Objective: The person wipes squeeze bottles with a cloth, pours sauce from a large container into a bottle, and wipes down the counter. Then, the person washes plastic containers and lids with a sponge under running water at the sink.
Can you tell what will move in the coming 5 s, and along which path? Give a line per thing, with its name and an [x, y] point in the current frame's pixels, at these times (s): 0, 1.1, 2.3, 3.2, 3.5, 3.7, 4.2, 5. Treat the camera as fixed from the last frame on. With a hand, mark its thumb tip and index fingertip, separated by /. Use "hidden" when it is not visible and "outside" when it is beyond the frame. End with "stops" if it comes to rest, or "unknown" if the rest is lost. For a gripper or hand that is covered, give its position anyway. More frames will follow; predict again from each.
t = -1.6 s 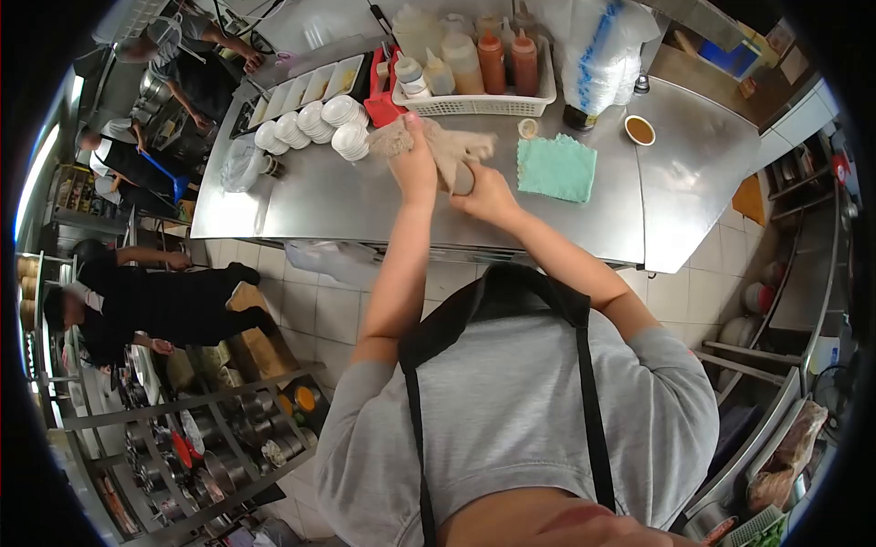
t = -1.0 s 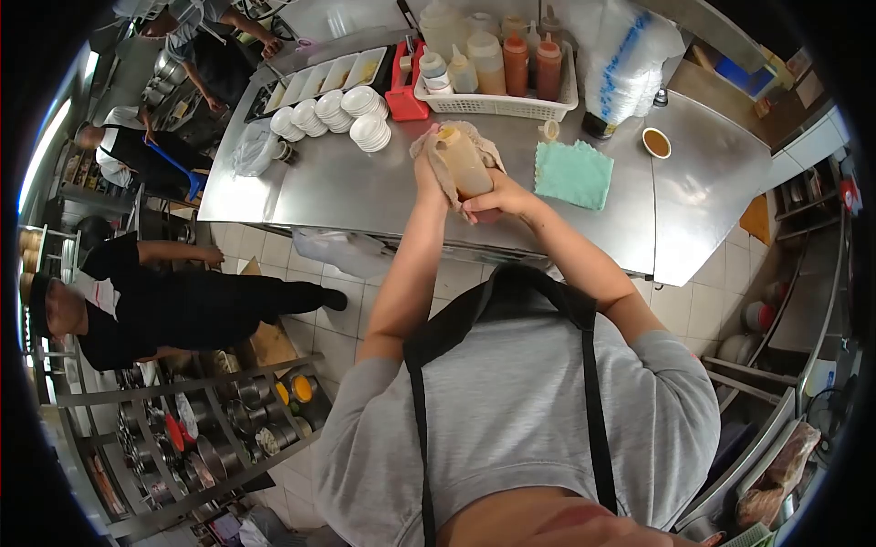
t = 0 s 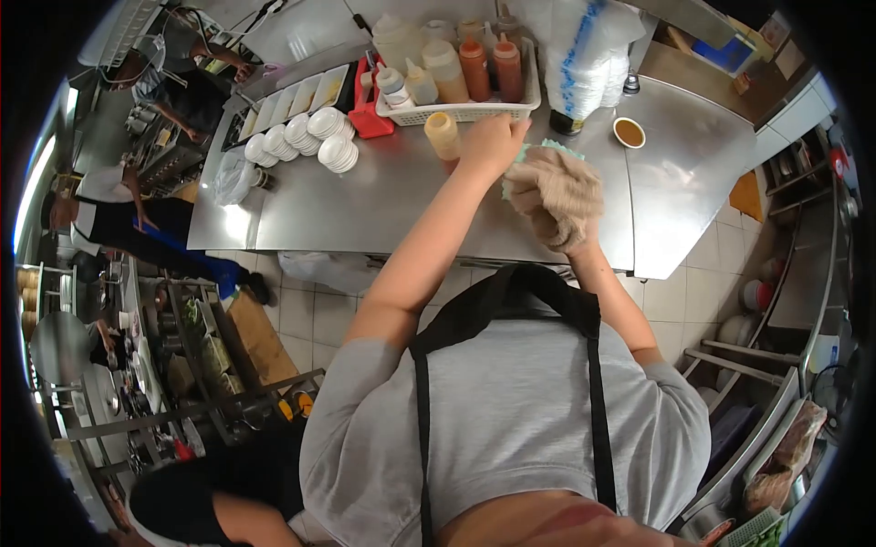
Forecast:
beige cloth: [554, 194] [568, 192] [565, 161] [547, 220] [540, 219] [539, 220] [557, 210] [500, 206]
clear nozzle cap: hidden [545, 157] [539, 149] [537, 175] [530, 173] [525, 171] [516, 170] [468, 166]
left hand: [528, 134]/[509, 129] [547, 166]/[556, 145] [561, 180]/[548, 152] [541, 195]/[534, 165] [533, 191]/[527, 164] [530, 186]/[526, 161] [504, 156]/[520, 168] [469, 179]/[470, 145]
right hand: [579, 177]/[555, 164] [562, 174]/[554, 165] [558, 159]/[558, 148] [551, 179]/[536, 175] [550, 174]/[532, 165] [543, 177]/[529, 167] [548, 172]/[527, 164] [499, 182]/[479, 169]

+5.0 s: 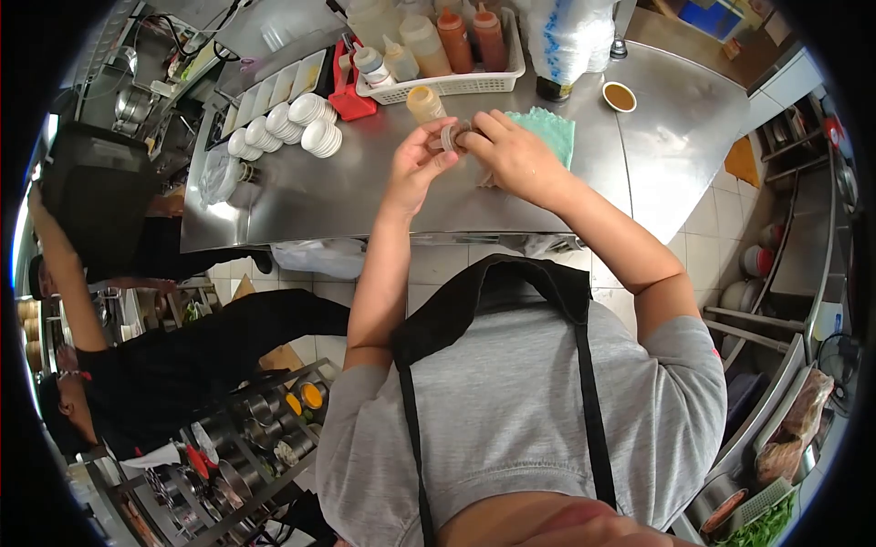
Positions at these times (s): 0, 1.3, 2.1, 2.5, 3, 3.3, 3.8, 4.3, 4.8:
beige cloth: [490, 176] [491, 184] [455, 176] [414, 173] [456, 173] stops
clear nozzle cap: [453, 137] [472, 136] [382, 171] [382, 164] [370, 152] stops
left hand: [455, 150]/[454, 116] [476, 144]/[475, 127] [388, 182]/[367, 158] [389, 171]/[372, 153] [525, 171]/[520, 144] [706, 201]/[712, 189] [729, 173]/[726, 158] unknown
right hand: [487, 152]/[465, 140] [481, 129]/[482, 118] [473, 159]/[465, 144] [437, 181]/[431, 176] [687, 228]/[694, 221] [724, 231]/[720, 229] [714, 163]/[713, 160] [722, 127]/[719, 126] [696, 131]/[690, 129]

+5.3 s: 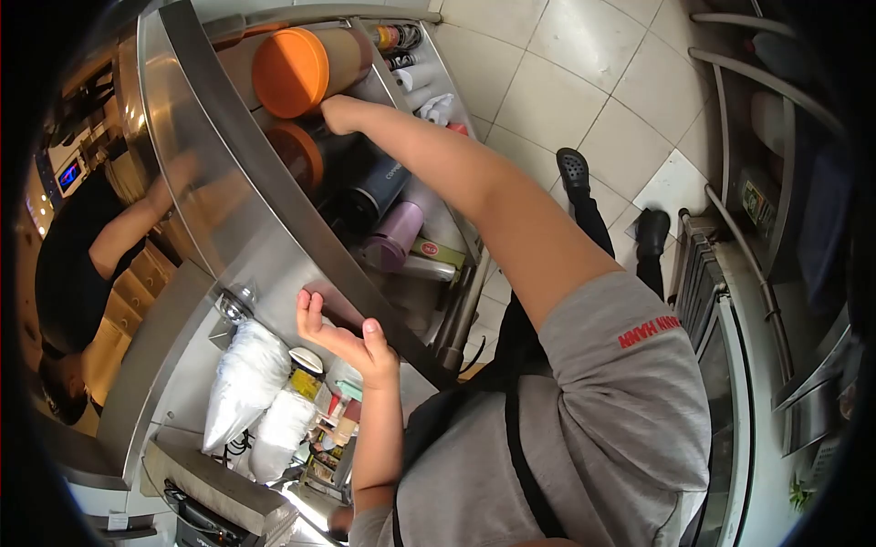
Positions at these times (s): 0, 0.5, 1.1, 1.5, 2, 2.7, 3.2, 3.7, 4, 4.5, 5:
large plastic sauce container: [342, 60] [342, 60] [342, 60] [342, 60] [335, 47] [556, 221] [458, 483] [434, 463] [439, 459] [431, 459] [421, 455]
round orange lid: [290, 72] [290, 72] [290, 72] [290, 72] [297, 57] [466, 285] [435, 543] [409, 505] [416, 519] [408, 519] [403, 516]
left hand: [368, 316]/[313, 292] [367, 318]/[311, 294] [367, 314]/[312, 293] [372, 313]/[308, 294] [363, 320]/[303, 305] [353, 378]/[304, 370] [468, 523]/[410, 540] [440, 499]/[389, 504] [441, 495]/[400, 509] [428, 500]/[378, 510] [420, 499]/[375, 506]
right hand: [330, 126]/[313, 114] [307, 158]/[296, 160] [290, 187]/[294, 183] [297, 194]/[305, 186] [302, 64]/[334, 43] [495, 226]/[523, 195] [425, 541]/[428, 530] [409, 500]/[389, 481] [452, 480]/[392, 476] [447, 468]/[427, 485] [446, 457]/[427, 475]

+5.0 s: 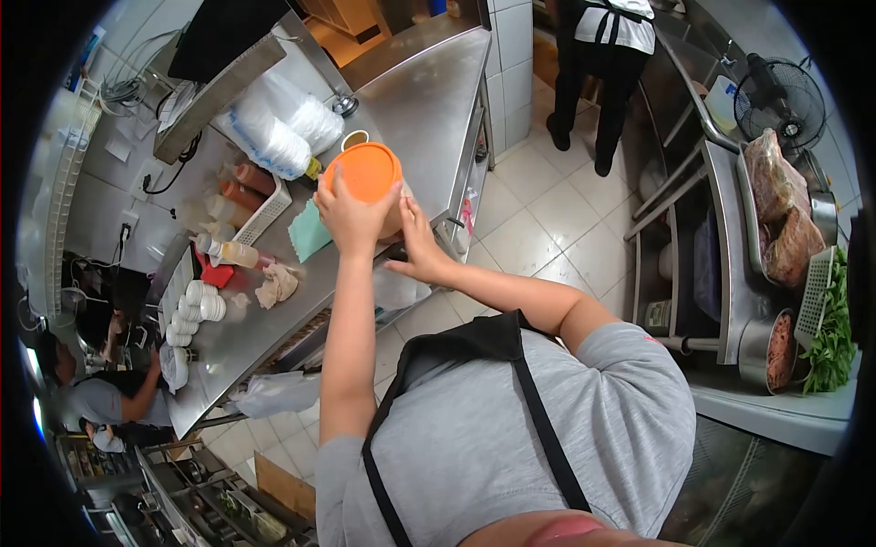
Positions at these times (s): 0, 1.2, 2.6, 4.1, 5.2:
large plastic sauce container: [386, 219] [304, 256] [279, 262] [288, 261] [205, 277]
round orange lid: [364, 175] [290, 188] [224, 355] stops
left hand: [397, 185]/[338, 161] [305, 197]/[258, 192] [235, 322]/[225, 313] [270, 310]/[240, 290] [249, 303]/[230, 265]
right hand: [388, 261]/[411, 192] [339, 284]/[355, 215] [298, 294]/[316, 231] [310, 289]/[324, 216] [229, 289]/[190, 239]

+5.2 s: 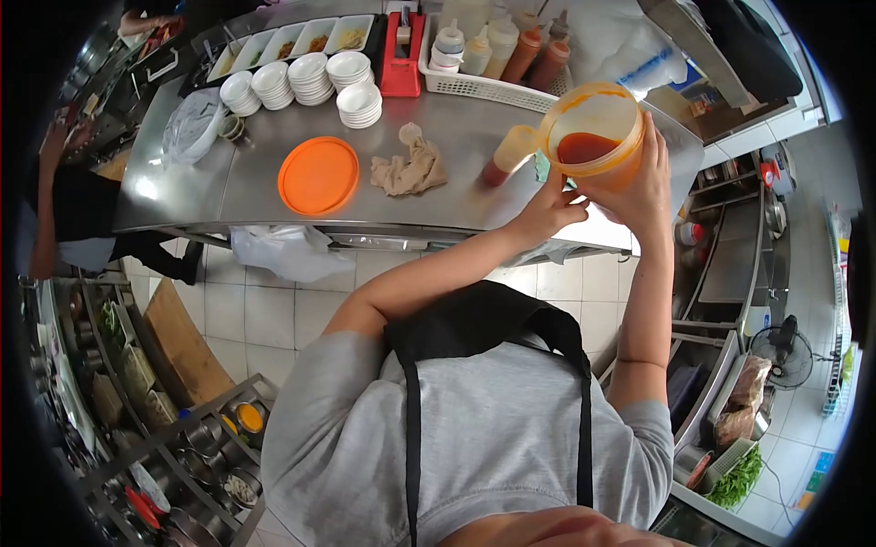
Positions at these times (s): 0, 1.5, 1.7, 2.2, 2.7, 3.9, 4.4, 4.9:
large plastic sauce container: [598, 144] [594, 131] [595, 131] [599, 128] [600, 126] stops
left hand: [584, 213]/[574, 145] [587, 204]/[579, 140] [590, 203]/[580, 139] [595, 204]/[579, 132] [600, 205]/[582, 131] stops
right hand: [587, 179]/[647, 112] [582, 170]/[638, 90] [583, 169]/[639, 88] [591, 168]/[642, 82] [593, 165]/[643, 76] [597, 159]/[645, 65] stops

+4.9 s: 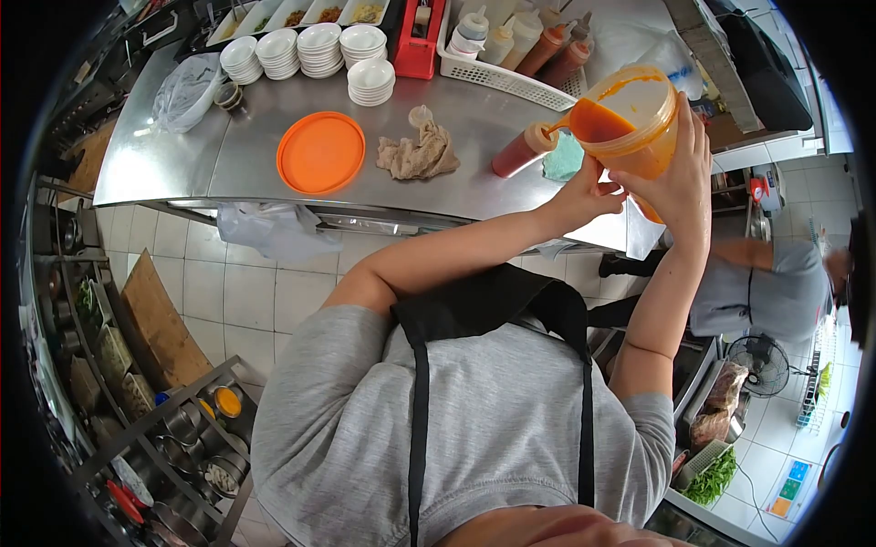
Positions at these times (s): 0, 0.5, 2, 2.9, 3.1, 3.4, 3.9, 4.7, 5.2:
large plastic sauce container: [631, 130] [628, 133] [621, 142] [613, 161] [611, 160] [611, 160] [609, 160] [610, 169] [613, 199]
left hand: [619, 207]/[609, 133] [618, 208]/[608, 134] [608, 209]/[604, 146] [592, 208]/[569, 140] [592, 209]/[562, 143] [591, 208]/[560, 145] [584, 202]/[580, 152] [592, 227]/[571, 157] [566, 232]/[576, 192]
right hand: [623, 166]/[683, 91] [622, 168]/[681, 93] [613, 178]/[672, 103] [605, 186]/[651, 133] [604, 186]/[646, 135] [606, 187]/[647, 135] [591, 186]/[665, 143] [600, 204]/[662, 148] [605, 225]/[647, 190]

